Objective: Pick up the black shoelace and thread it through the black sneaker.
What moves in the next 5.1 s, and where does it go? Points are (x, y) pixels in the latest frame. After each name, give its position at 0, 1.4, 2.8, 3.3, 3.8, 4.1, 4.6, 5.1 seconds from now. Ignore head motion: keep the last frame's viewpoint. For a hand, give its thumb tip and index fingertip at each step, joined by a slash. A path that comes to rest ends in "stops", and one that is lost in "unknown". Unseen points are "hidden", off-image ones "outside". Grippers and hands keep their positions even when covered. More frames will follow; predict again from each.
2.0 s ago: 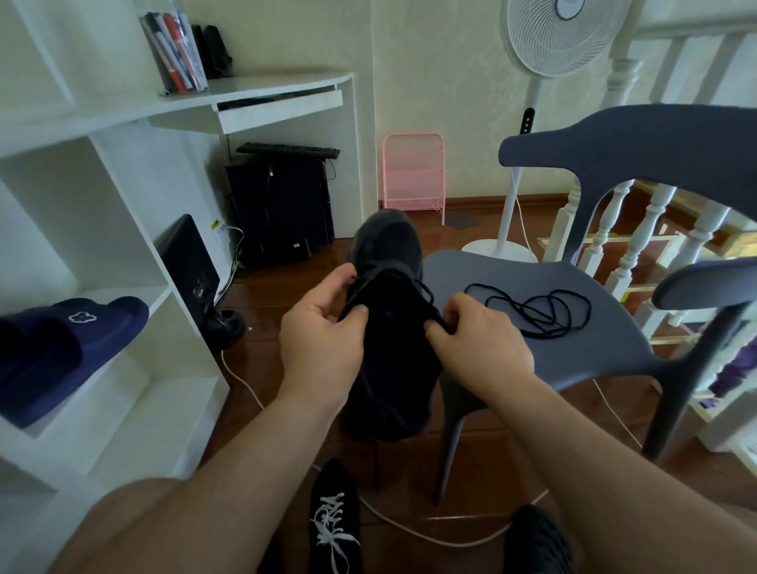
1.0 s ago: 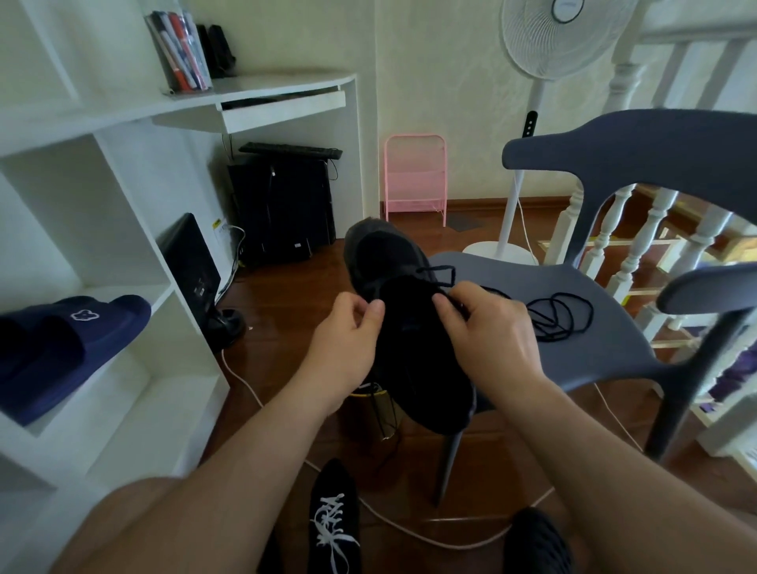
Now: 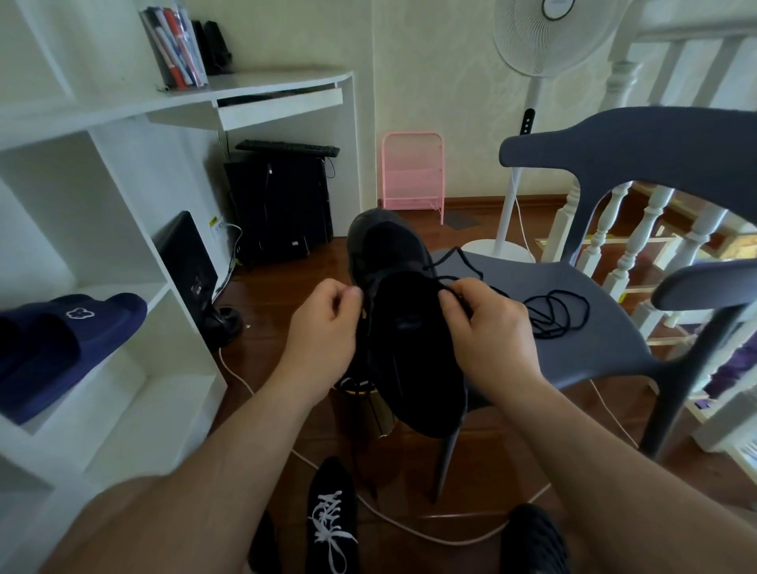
black sneaker: (408, 322) (415, 308) (412, 331) (393, 342) (392, 358) stops
black shoelace: (396, 272) (338, 277) (386, 306) (330, 407) (323, 420) (323, 413) (360, 465) (318, 442)
left hand: (351, 285)/(355, 305) (279, 290)/(279, 300) (393, 308)/(396, 300) (346, 287)/(383, 283) (374, 324)/(388, 290) (384, 325)/(397, 310) (389, 327)/(404, 317) (386, 329)/(404, 296)
right hand: (447, 291)/(445, 299) (459, 279)/(459, 301) (438, 300)/(430, 248) (427, 320)/(422, 302) (421, 338)/(409, 319) (425, 334)/(405, 314) (428, 335)/(411, 317) (425, 341)/(409, 316)

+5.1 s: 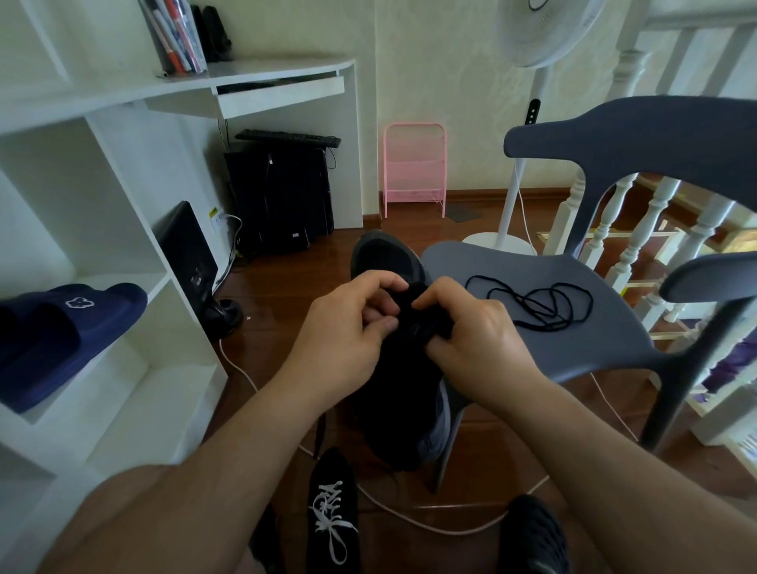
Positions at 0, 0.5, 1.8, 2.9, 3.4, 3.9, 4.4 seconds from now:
black sneaker: (400, 353) (399, 363) (416, 349) (414, 318) (432, 363) (413, 363) (430, 354)
black shoelace: (321, 432) (367, 476) (385, 448) (355, 321) (365, 457) (357, 411) (296, 324)
left hand: (390, 320)/(409, 286) (401, 312)/(409, 321) (404, 323)/(401, 325) (374, 280)/(380, 296) (428, 334)/(426, 288) (356, 274)/(385, 269) (221, 265)/(215, 245)
right hand: (429, 332)/(414, 306) (427, 342)/(421, 322) (445, 327)/(436, 313) (446, 294)/(446, 289) (447, 295)/(425, 311) (447, 298)/(419, 308) (453, 299)/(434, 302)

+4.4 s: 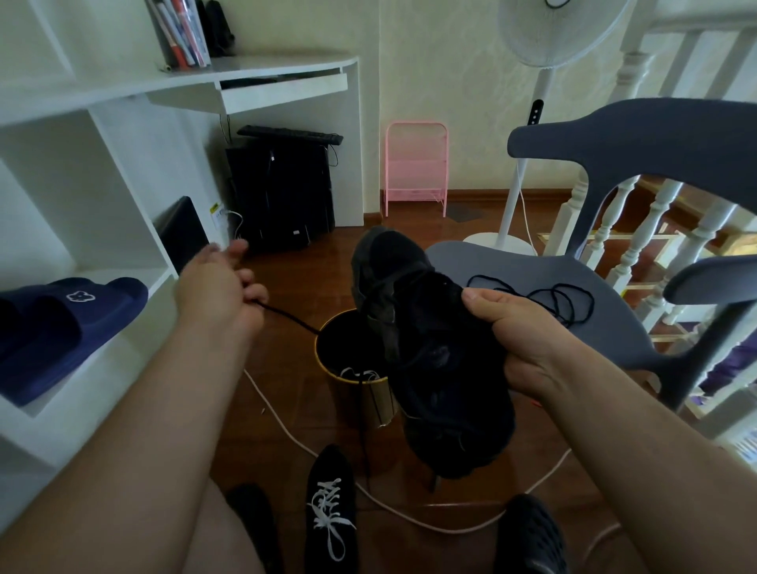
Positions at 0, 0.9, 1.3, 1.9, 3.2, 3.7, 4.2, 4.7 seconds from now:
black sneaker: (433, 353) (427, 363) (426, 376) (422, 387) (447, 342) (454, 333) (462, 333) (435, 335)
black shoelace: (298, 321) (351, 436) (363, 442) (371, 469) (386, 313) (404, 436) (419, 430) (368, 298)
left hand: (224, 260)/(219, 241) (419, 298)/(421, 295) (418, 297)/(416, 295) (421, 319)/(418, 308) (408, 299)/(376, 297) (401, 294)/(390, 333) (433, 347)/(440, 328) (398, 310)/(386, 300)
right hand: (456, 298)/(438, 301) (440, 300)/(421, 311) (432, 298)/(417, 316) (432, 310)/(418, 322) (497, 278)/(483, 294) (513, 272)/(498, 287) (515, 270)/(495, 284) (486, 275)/(466, 287)

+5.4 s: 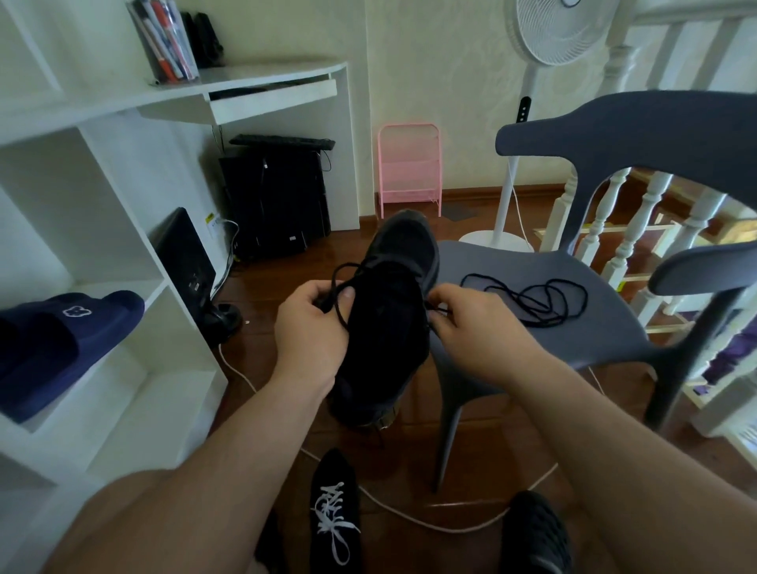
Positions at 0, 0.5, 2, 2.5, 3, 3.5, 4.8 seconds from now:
black sneaker: (384, 320) (365, 314) (396, 342) (386, 318) (390, 313) (404, 319) (412, 305)
black shoelace: (341, 284) (420, 329) (428, 301) (425, 286) (457, 360) (465, 325) (365, 307)
left hand: (344, 288)/(345, 283) (325, 281)/(325, 276) (351, 339)/(384, 322) (344, 311)/(334, 302) (341, 308)/(325, 302) (362, 334)/(361, 271) (388, 300)/(396, 277)
right hand: (427, 309)/(425, 307) (449, 327)/(427, 305) (437, 297)/(433, 304) (428, 288)/(427, 290) (440, 281)/(444, 295) (467, 285)/(464, 297) (457, 268)/(467, 303)

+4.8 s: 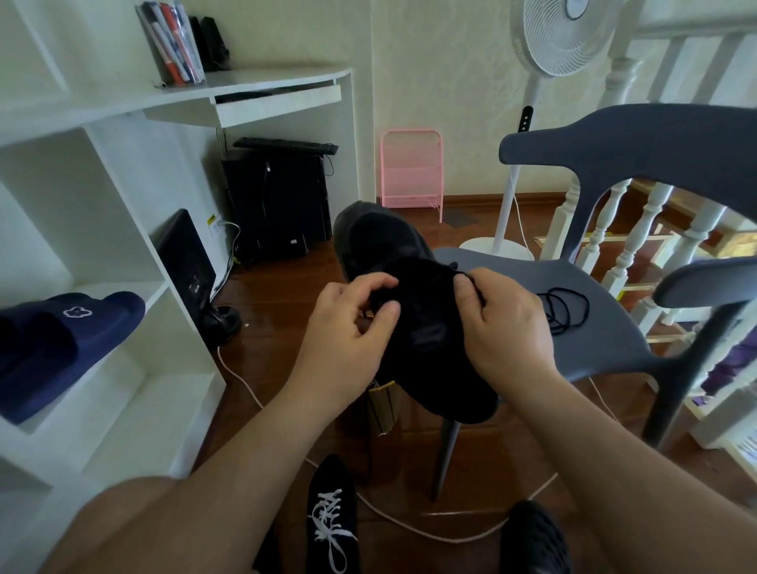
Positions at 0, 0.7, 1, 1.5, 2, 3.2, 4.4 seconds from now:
black sneaker: (416, 312) (411, 336) (421, 324) (419, 330) (422, 323) (417, 332) (426, 323)
black shoelace: (370, 314) (361, 486) (352, 300) (372, 451) (363, 402) (377, 435) (390, 331)
left hand: (394, 307)/(401, 284) (401, 327)/(390, 328) (348, 294)/(348, 326) (415, 334)/(391, 344) (381, 312)/(367, 352) (430, 348)/(407, 339) (415, 322)/(414, 320)
right hand: (463, 276)/(472, 311) (444, 288)/(461, 322) (465, 279)/(476, 316) (451, 286)/(466, 321) (463, 280)/(477, 318) (456, 284)/(465, 321) (467, 280)/(474, 318)

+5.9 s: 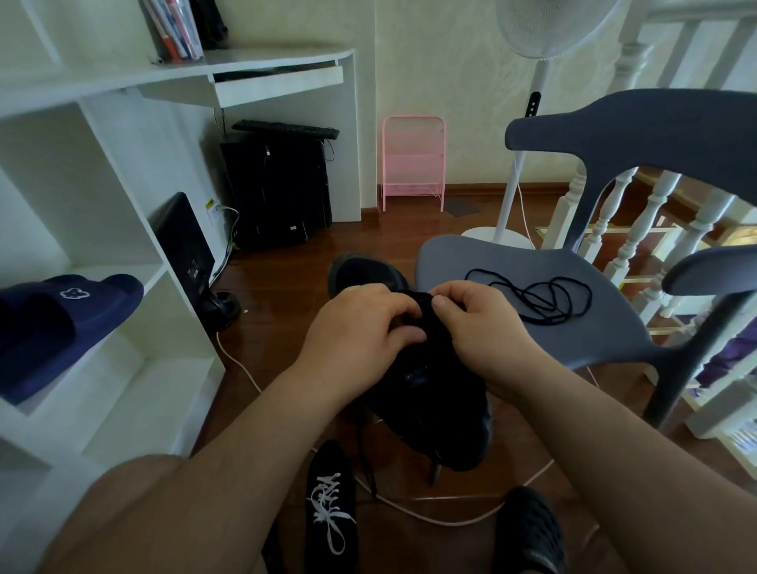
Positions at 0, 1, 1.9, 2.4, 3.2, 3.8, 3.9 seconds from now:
black sneaker: (420, 365) (417, 356) (423, 342) (410, 291) (391, 305) stops
black shoelace: (364, 456) (412, 297) (384, 273) (370, 261) (422, 285) (425, 329) (431, 328)
left hand: (422, 321)/(423, 309) (405, 298)/(402, 300) (425, 315)/(396, 272) (368, 279)/(378, 286) (346, 269)/(353, 267) (341, 275)/(352, 266) (336, 270)/(347, 262)
right hand: (437, 297)/(418, 308) (438, 289)/(422, 295) (460, 279)/(439, 269) (463, 269)/(448, 253) (437, 295)/(439, 309) (430, 298)/(430, 308) (439, 298)/(444, 310)

